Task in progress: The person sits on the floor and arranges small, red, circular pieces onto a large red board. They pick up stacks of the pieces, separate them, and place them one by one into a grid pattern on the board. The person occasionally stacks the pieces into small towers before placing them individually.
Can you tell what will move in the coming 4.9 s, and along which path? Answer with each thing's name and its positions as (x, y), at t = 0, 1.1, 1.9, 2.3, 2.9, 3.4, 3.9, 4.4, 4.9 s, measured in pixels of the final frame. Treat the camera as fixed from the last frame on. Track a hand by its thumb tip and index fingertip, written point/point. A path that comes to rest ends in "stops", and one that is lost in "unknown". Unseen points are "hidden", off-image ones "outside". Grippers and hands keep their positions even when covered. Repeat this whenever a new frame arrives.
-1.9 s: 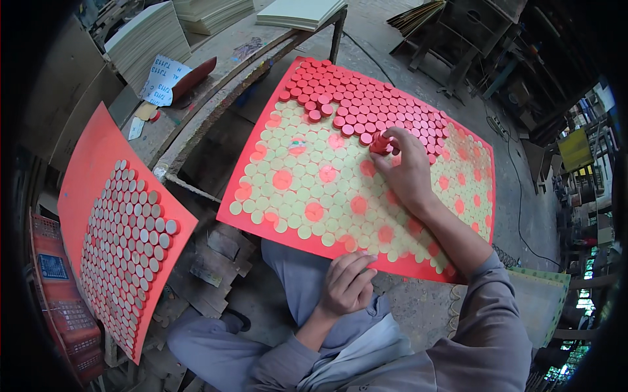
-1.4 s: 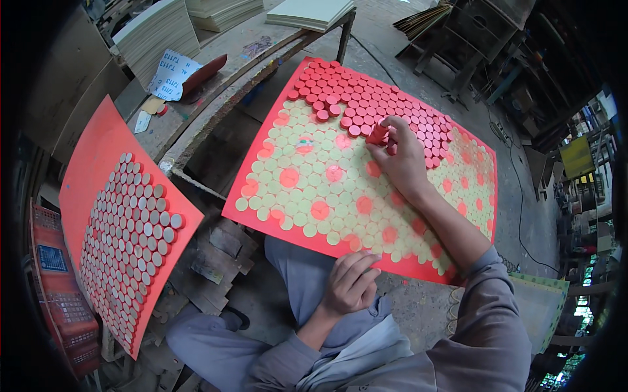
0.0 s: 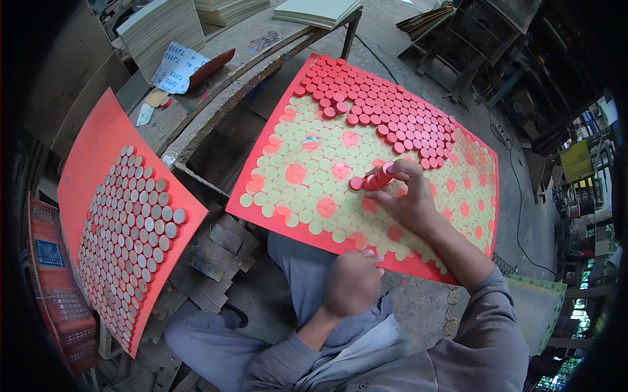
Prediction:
stack of red discs: (380, 177) (476, 206) (435, 222) (448, 234) (435, 215) (438, 201) (429, 193) (439, 212) (426, 222)
red wooden disc: (356, 183) (383, 232) (377, 236) (381, 238) (384, 240) (388, 241) (394, 226) (396, 231) (389, 226)
left hand: (372, 274)/(378, 270) (388, 241)/(358, 193) (384, 243)/(354, 197) (387, 244)/(359, 199) (392, 247)/(365, 199) (392, 250)/(374, 202) (393, 241)/(391, 214) (391, 239)/(392, 219) (383, 229)/(382, 219)
right hand: (370, 195)/(389, 167) (440, 222)/(500, 192) (408, 239)/(471, 208) (406, 248)/(467, 226) (411, 233)/(463, 198) (417, 221)/(461, 185) (410, 211)/(449, 177) (414, 235)/(460, 196) (402, 238)/(450, 212)

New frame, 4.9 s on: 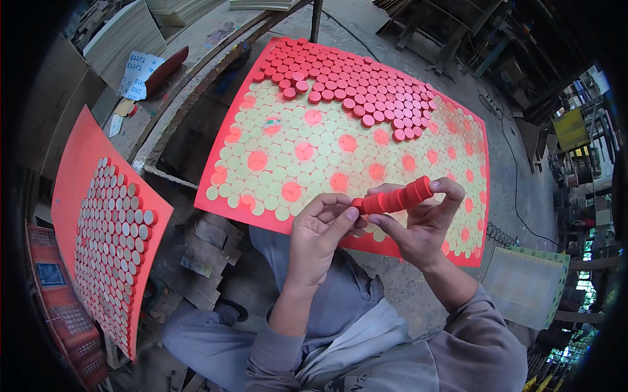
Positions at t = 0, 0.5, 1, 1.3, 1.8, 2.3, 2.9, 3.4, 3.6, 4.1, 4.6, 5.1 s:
stack of red discs: (399, 198) (392, 181) (395, 177) (407, 193) (388, 213) (378, 216) (322, 313) (339, 302) (347, 284) (322, 300) (323, 310) (315, 304)
red wooden disc: (358, 206) (367, 216) (361, 213) (358, 215) (353, 218) hidden hidden hidden hidden hidden hidden hidden
left hand: (352, 210)/(352, 199) (353, 216)/(354, 210) (368, 213)/(356, 202) (362, 221)/(357, 196) (333, 237)/(324, 219) (356, 275)/(331, 229) (337, 319)/(338, 301) (354, 301)/(342, 295) (356, 289)/(352, 272) (340, 292)/(299, 248) (345, 313)/(306, 260) (278, 303)/(295, 248)
right hand: (374, 218)/(425, 185) (386, 197)/(405, 160) (377, 186)/(413, 168) (387, 209)/(428, 182) (369, 227)/(398, 208) (361, 241)/(396, 189) (331, 303)/(319, 278) (361, 298)/(350, 267) (352, 327)/(301, 322) (325, 304)/(294, 291) (338, 310)/(327, 317) (322, 311)/(316, 302)

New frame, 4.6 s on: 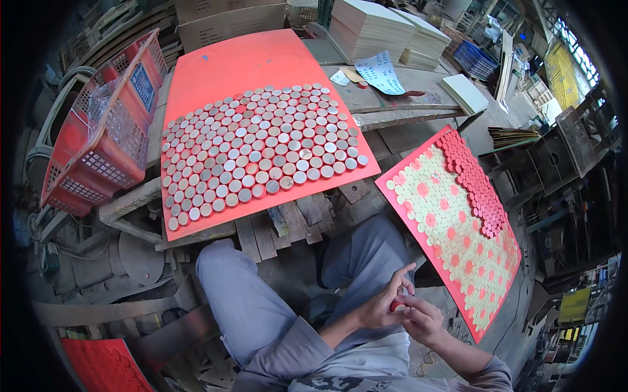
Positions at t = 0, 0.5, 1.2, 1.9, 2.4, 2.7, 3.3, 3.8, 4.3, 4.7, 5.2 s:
stack of red discs: (396, 306) (399, 297) (387, 293) (377, 290) (390, 137) (332, 38) (296, 63) (285, 73) (295, 72) (297, 70) (307, 71)
left hand: (412, 313)/(411, 264) (390, 279)/(400, 256) (385, 271)/(392, 262) (374, 272)/(385, 270) (370, 244)/(368, 250) (367, 234)/(359, 240) (373, 231)/(367, 237) (376, 236)/(369, 239) stops
right hand: (399, 314)/(403, 309) (393, 307)/(403, 295) (388, 310)/(389, 298) (382, 300)/(381, 295) (376, 150)/(374, 132) (327, 53)/(330, 45) (295, 77)/(296, 68) (287, 89)/(280, 79) (298, 87)/(293, 79) (302, 83)/(297, 76) (310, 85)/(304, 78)

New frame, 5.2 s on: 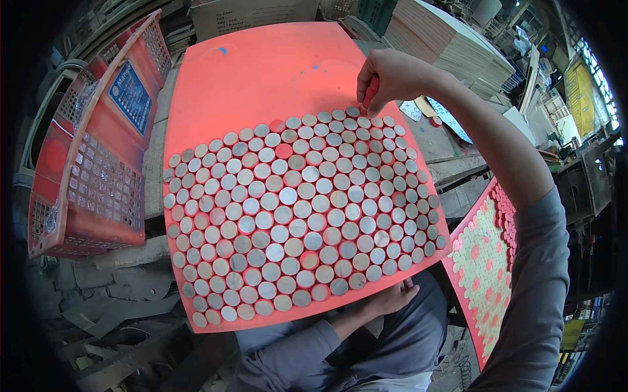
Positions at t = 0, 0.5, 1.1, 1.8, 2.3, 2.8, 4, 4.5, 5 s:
stack of red discs: (371, 93) (380, 87) (384, 90) (386, 93) (374, 90) (370, 93) (338, 84) hidden hidden
right hand: (374, 114)/(365, 101) (379, 108)/(373, 96) (384, 106)/(378, 94) (389, 106)/(382, 96) (383, 98)/(369, 88) (378, 102)/(366, 92) (338, 92)/(333, 86) (331, 88)/(336, 90) (338, 85)/(347, 92)

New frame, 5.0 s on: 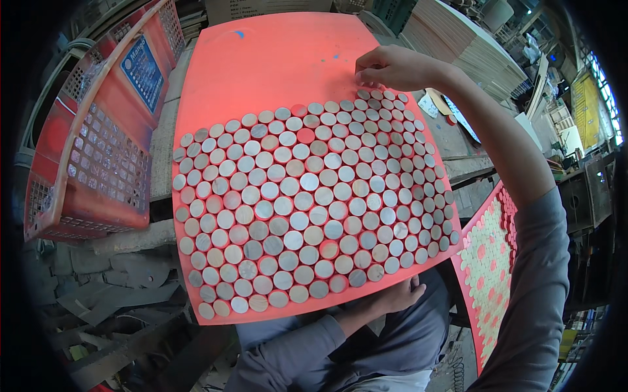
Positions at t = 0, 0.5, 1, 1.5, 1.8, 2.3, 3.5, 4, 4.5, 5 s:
red wooden disc: hidden hidden hidden hidden (419, 319) (429, 161) (386, 99) stops
left hand: (422, 286)/(414, 283) (424, 287)/(415, 284) (424, 286)/(415, 284) (416, 297)/(426, 285) (424, 321)/(432, 308) (451, 161)/(433, 144) (379, 91)/(392, 98) (372, 63)/(371, 67) (391, 87)/(377, 81) (387, 91)/(374, 83)
right hand: (362, 76)/(370, 84) (379, 70)/(394, 83) (376, 67)/(397, 83) (461, 129)/(473, 134) (464, 380)/(458, 361) (338, 351)/(340, 344) (333, 309)/(339, 297) (334, 305)/(337, 291) (333, 303)/(334, 286) (332, 298)/(332, 282)

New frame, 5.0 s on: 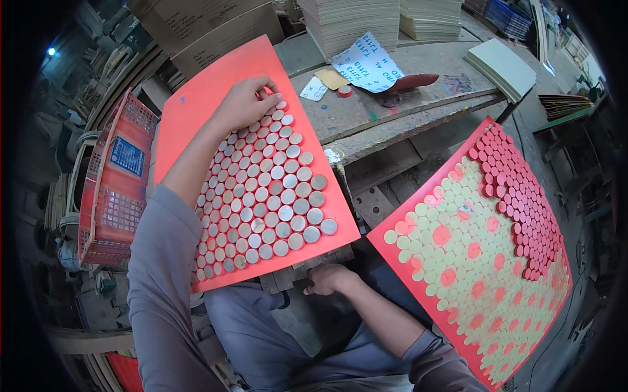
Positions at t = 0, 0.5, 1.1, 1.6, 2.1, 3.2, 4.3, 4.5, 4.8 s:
red wooden disc: hidden (497, 190) (497, 190) (492, 200) (492, 199) (492, 199) (491, 187) (482, 209) (473, 206)
red wooden disc: hidden (485, 189) (485, 189) (486, 187) (479, 197) (475, 185) (480, 190) (485, 196) (474, 202)
left hand: (278, 97)/(272, 94) (342, 65)/(328, 61) (493, 199)/(495, 173) (490, 196)/(499, 171) (477, 202)/(490, 176) (474, 195)/(485, 162) (490, 192)/(492, 182) (483, 204)/(488, 182) (472, 216)/(480, 196)
right hand: (306, 294)/(314, 279) (308, 290)/(319, 279) (289, 273)/(289, 261) unknown

